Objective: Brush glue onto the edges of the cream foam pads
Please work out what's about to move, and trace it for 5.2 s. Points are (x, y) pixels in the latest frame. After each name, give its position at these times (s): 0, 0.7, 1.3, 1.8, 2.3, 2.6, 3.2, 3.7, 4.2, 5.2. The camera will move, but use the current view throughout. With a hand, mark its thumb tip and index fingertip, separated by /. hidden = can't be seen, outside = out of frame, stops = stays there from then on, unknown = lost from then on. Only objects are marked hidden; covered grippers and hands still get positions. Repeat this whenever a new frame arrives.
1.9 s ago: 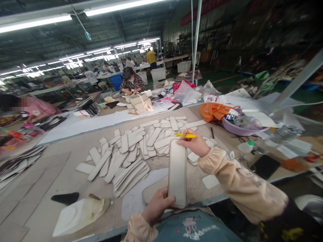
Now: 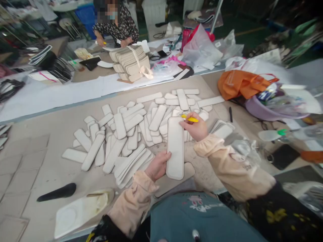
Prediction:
yellow-handled glue brush: (190, 119) (190, 118) (178, 121) (185, 141) (192, 161) (196, 174) (169, 195) (183, 185) (184, 192) (184, 191)
dark-edged cream pad with insert: (176, 148) (175, 148) (170, 151) (120, 125) stops
left hand: (172, 154)/(177, 152) (172, 168)/(175, 160) (159, 156)/(164, 152) (115, 123)/(116, 126) (119, 126)/(117, 127) (145, 178)/(147, 174) (155, 203)/(159, 195) (155, 198)/(159, 193) stops
right hand: (180, 121)/(187, 119) (180, 122)/(186, 119) (169, 124)/(176, 121) unknown

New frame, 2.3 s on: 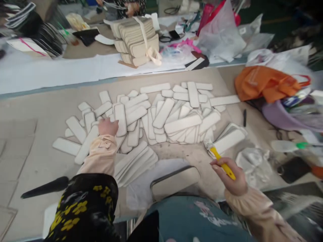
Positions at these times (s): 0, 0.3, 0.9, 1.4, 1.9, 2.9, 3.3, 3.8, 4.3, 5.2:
yellow-handled glue brush: (206, 174) (208, 188) (175, 209) (191, 198) (192, 206) (190, 202) (189, 202) (188, 203) (178, 205) (214, 201)
left hand: (120, 121)/(117, 121) (147, 184)/(149, 180) (155, 210)/(160, 201) (156, 204)/(160, 199) stops

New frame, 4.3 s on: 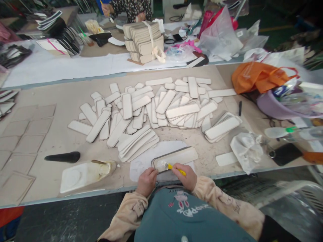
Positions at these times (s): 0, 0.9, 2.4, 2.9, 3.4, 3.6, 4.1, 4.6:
yellow-handled glue brush: (175, 169) (206, 166) (195, 168) (194, 164) (198, 165) (204, 160) (210, 153) (210, 153)
thin cream foam insert: hidden (134, 140) (134, 140) (134, 140) (134, 140) (118, 131) (182, 181) (177, 166)
left hand: (156, 174)/(158, 172) (156, 174)/(158, 172) (125, 147)/(124, 148) (121, 147)/(123, 148) unknown
right hand: (174, 170)/(174, 174) (203, 166)/(202, 169) (194, 173)/(192, 172) (193, 171)/(192, 169) (196, 171)/(195, 168) (202, 167)/(200, 161) (205, 163)/(208, 160) (201, 160)/(206, 160)

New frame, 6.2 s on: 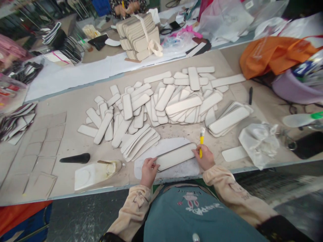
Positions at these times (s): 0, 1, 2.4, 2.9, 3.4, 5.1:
yellow-handled glue brush: (201, 143) (203, 140) (252, 154) (228, 148) (248, 162) (204, 145)
dark-edged beige backing pad: (176, 157) (175, 157) (187, 148) (193, 157) (186, 149) (173, 140)
thin cream foam insert: (176, 157) (175, 158) (186, 144) (190, 153) (184, 146) (173, 140)
left hand: (157, 165)/(157, 159) (158, 165)/(156, 161) (153, 138)/(153, 133) (180, 143)/(175, 128) (162, 125)/(161, 119) (143, 127)/(147, 124)
right hand: (194, 150)/(197, 150) (196, 149)/(198, 146) (232, 164)/(246, 153) (208, 166)/(222, 154) (233, 174)/(244, 165) (197, 155)/(204, 150)

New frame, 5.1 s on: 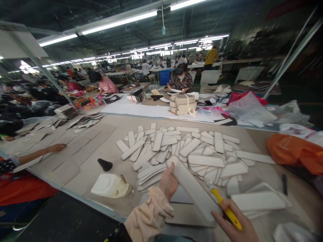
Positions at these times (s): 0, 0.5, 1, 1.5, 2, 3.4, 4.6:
yellow-handled glue brush: (225, 206) (207, 181) (221, 189) (231, 225) (190, 216) (186, 220) (187, 227)
dark-edged beige backing pad: (193, 188) (179, 167) (170, 140) stops
thin cream foam insert: (193, 188) (179, 167) (170, 140) stops
left hand: (175, 163)/(178, 163) (175, 150)/(175, 149) (172, 131)/(169, 128) (174, 203)/(175, 197) (163, 222)/(170, 218) (163, 219)/(168, 219) (163, 219)/(169, 219)
right hand: (216, 213)/(224, 212) (199, 186)/(205, 188) (213, 196)/(215, 196) (232, 232)/(226, 222) (192, 216)/(189, 220) (187, 218)/(184, 220) (184, 231)/(184, 233)

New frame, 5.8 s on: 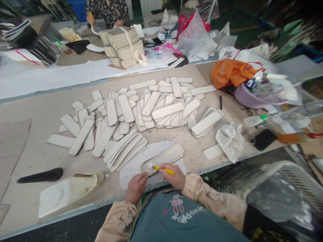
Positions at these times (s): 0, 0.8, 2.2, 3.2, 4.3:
yellow-handled glue brush: (160, 169) (173, 166) (167, 169) (189, 162) (202, 157)
right hand: (162, 171)/(159, 171) (173, 170)/(173, 170) (168, 174)/(164, 170) (188, 168)/(187, 162) (200, 161)/(198, 156)

